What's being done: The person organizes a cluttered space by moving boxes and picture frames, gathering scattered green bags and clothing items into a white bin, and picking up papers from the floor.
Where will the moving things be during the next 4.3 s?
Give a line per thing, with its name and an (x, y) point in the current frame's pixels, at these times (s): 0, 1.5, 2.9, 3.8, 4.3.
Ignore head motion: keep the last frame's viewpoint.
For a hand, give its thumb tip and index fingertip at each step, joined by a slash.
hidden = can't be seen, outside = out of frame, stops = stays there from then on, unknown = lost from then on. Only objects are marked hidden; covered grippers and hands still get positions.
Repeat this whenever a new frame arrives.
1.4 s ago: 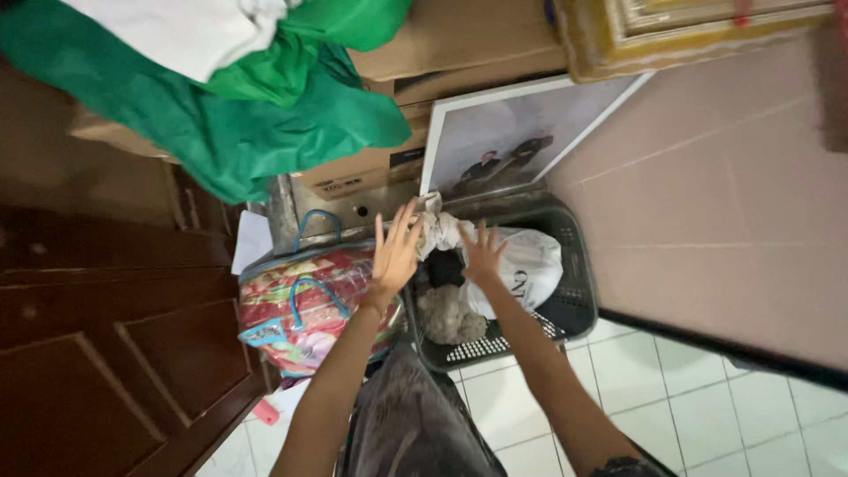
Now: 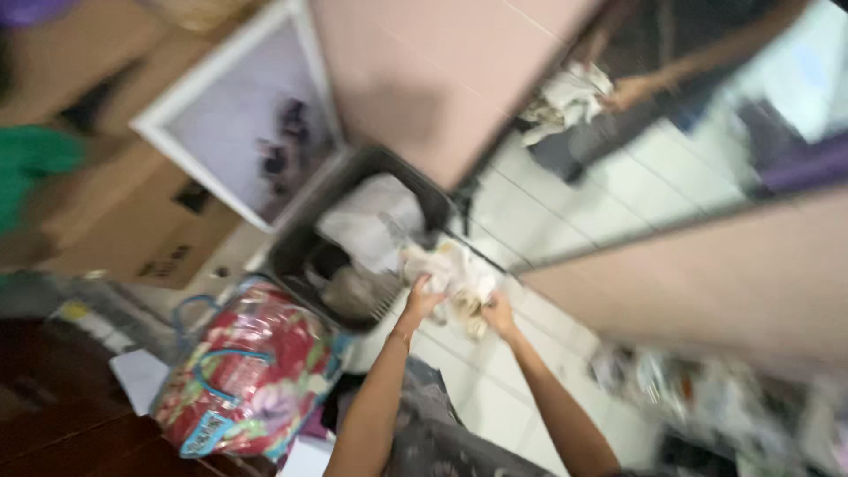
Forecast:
white garment: outside outside (242, 239) hidden hidden
left hand: (449, 290)/(436, 270) outside (164, 187)/(137, 150) (356, 183)/(368, 147) outside
right hand: (473, 305)/(470, 288) outside (219, 189)/(182, 171) (400, 206)/(387, 155) (35, 149)/outside

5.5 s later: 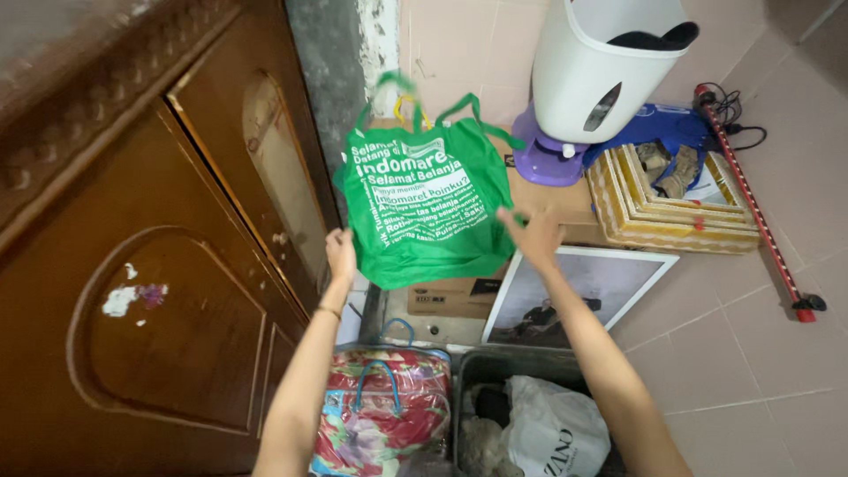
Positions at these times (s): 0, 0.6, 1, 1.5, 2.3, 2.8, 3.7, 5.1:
bright green tote bag with white text: (424, 201) (423, 184) (423, 224) (402, 280) (450, 333) (428, 341) (400, 331) (398, 301)
left hand: (349, 230)/(344, 229) (321, 175)/(331, 177) (325, 230)/(280, 149) (253, 243)/(241, 246) (428, 270)/(429, 261) (394, 289)/(406, 269) (379, 285)/(394, 267) (369, 294)/(371, 256)
right hand: (496, 222)/(515, 222) (522, 163)/(523, 169) (538, 206)/(560, 150) (567, 236)/(568, 216) (480, 317)/(627, 253) (481, 293)/(469, 270) (466, 296)/(446, 283) (468, 306)/(436, 294)

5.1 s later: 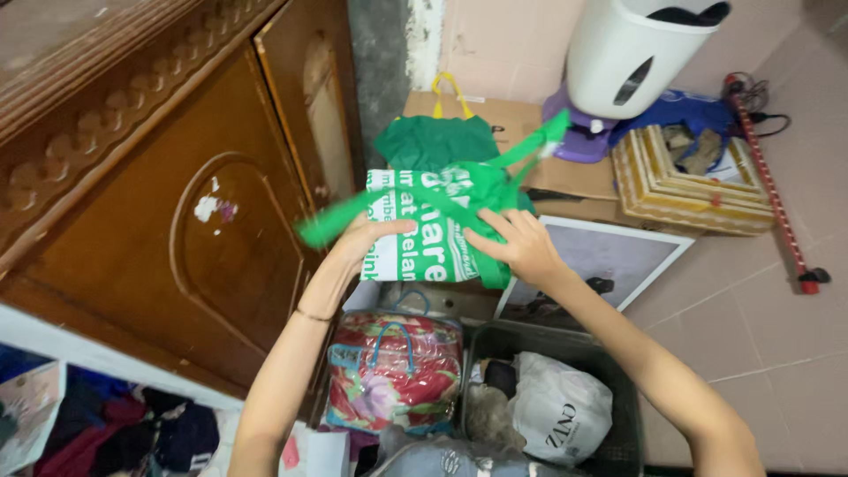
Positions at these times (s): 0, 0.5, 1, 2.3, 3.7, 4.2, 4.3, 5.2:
bright green tote bag with white text: (437, 225) (522, 186) outside outside stops
dark green tote bag with yellow handles: (435, 140) (435, 140) (435, 140) (435, 140) (435, 210) (408, 291) (416, 295) (342, 262)
left hand: (408, 225)/(410, 197) (495, 174)/(503, 148) outside (612, 35)/(614, 3) (370, 224)/(369, 216) (429, 296)/(427, 253) (439, 283)/(437, 242) (317, 206)/(310, 222)
right hand: (492, 248)/(465, 233) (541, 224)/(543, 152) outside outside (491, 229)/(482, 219) (461, 286)/(441, 303) (459, 294)/(429, 303) (594, 224)/(578, 200)

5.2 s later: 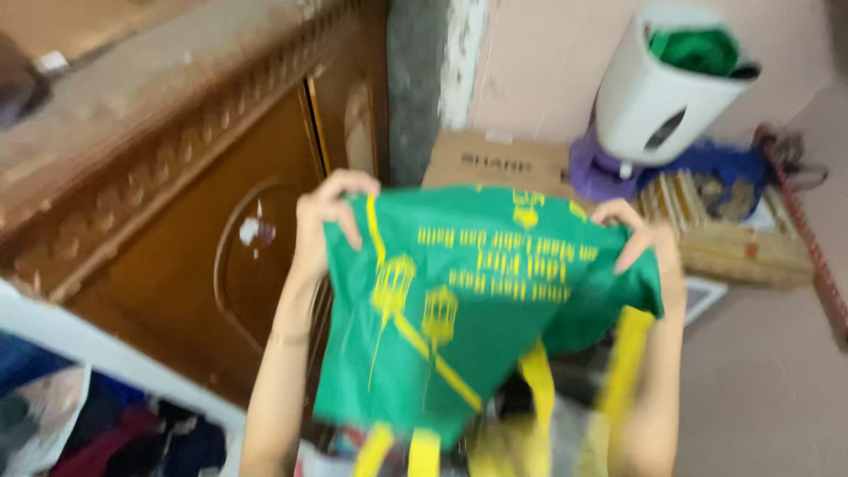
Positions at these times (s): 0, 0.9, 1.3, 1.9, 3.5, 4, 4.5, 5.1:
dark green tote bag with yellow handles: (464, 291) (452, 241) (465, 184) (466, 217) (656, 58) hidden hidden hidden
red floral blanket in clear bag with blue handles: (412, 381) (412, 381) (412, 381) (412, 381) (412, 381) (412, 381) (412, 381) (413, 350)
left hand: (364, 226)/(356, 241) (413, 264)/(417, 200) (459, 238)/(454, 206) (457, 201)/(444, 185) (644, 111)/(638, 80) unknown
right hand: (631, 260)/(615, 236) (515, 237)/(499, 213) (498, 195)/(507, 167) (547, 237)/(541, 216) (627, 99)/(642, 86) unknown

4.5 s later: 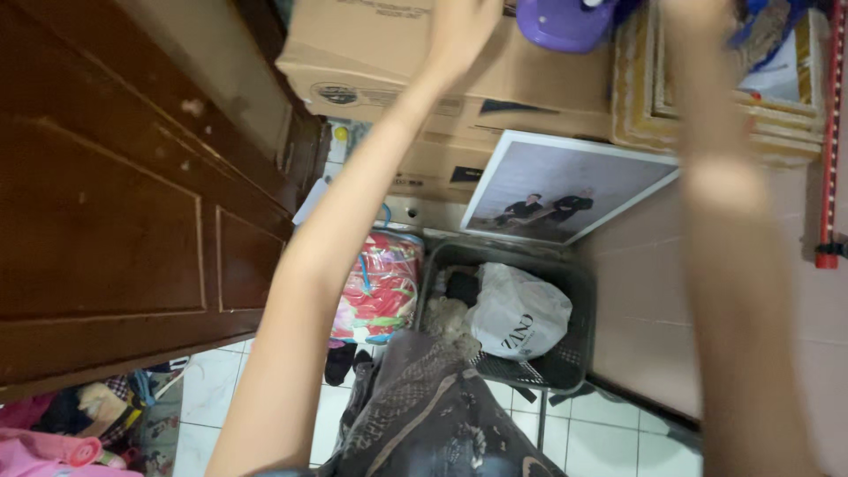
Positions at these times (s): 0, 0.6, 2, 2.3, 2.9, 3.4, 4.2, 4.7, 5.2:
red floral blanket in clear bag with blue handles: (375, 288) (339, 273) (323, 308) (307, 326) (249, 415) outside outside outside outside
right hand: (610, 2)/outside (390, 269)/(400, 240) (347, 308)/(369, 306) (343, 319)/(360, 314) (371, 283)/(388, 271) (390, 13)/(473, 28) outside outside outside

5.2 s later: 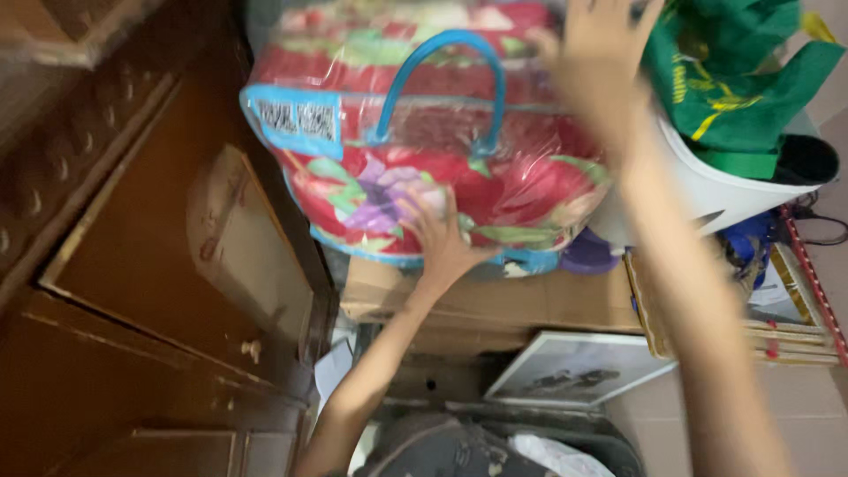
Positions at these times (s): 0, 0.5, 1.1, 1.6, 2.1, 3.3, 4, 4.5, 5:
red floral blanket in clear bag with blue handles: (431, 139) (424, 124) (426, 145) (452, 250) (452, 250) (452, 250) (452, 250) hidden hidden
white sheet of paper: (333, 371) (333, 371) (333, 371) (333, 371) (333, 371) (331, 339) (365, 448) outside (513, 459)
left hand: (503, 250)/(447, 186) (482, 196)/(477, 146) (487, 201)/(482, 143) (384, 328)/(382, 321) outside/(321, 456) (311, 424)/(302, 408) (362, 457)/(325, 453) outside/(472, 475) outside
right hand: (538, 57)/(572, 10) (508, 188)/(531, 157) (519, 182)/(539, 149) (487, 318)/(486, 294) (387, 433)/(394, 415) (326, 366)/(325, 353) (395, 451)/(382, 438) outside outside

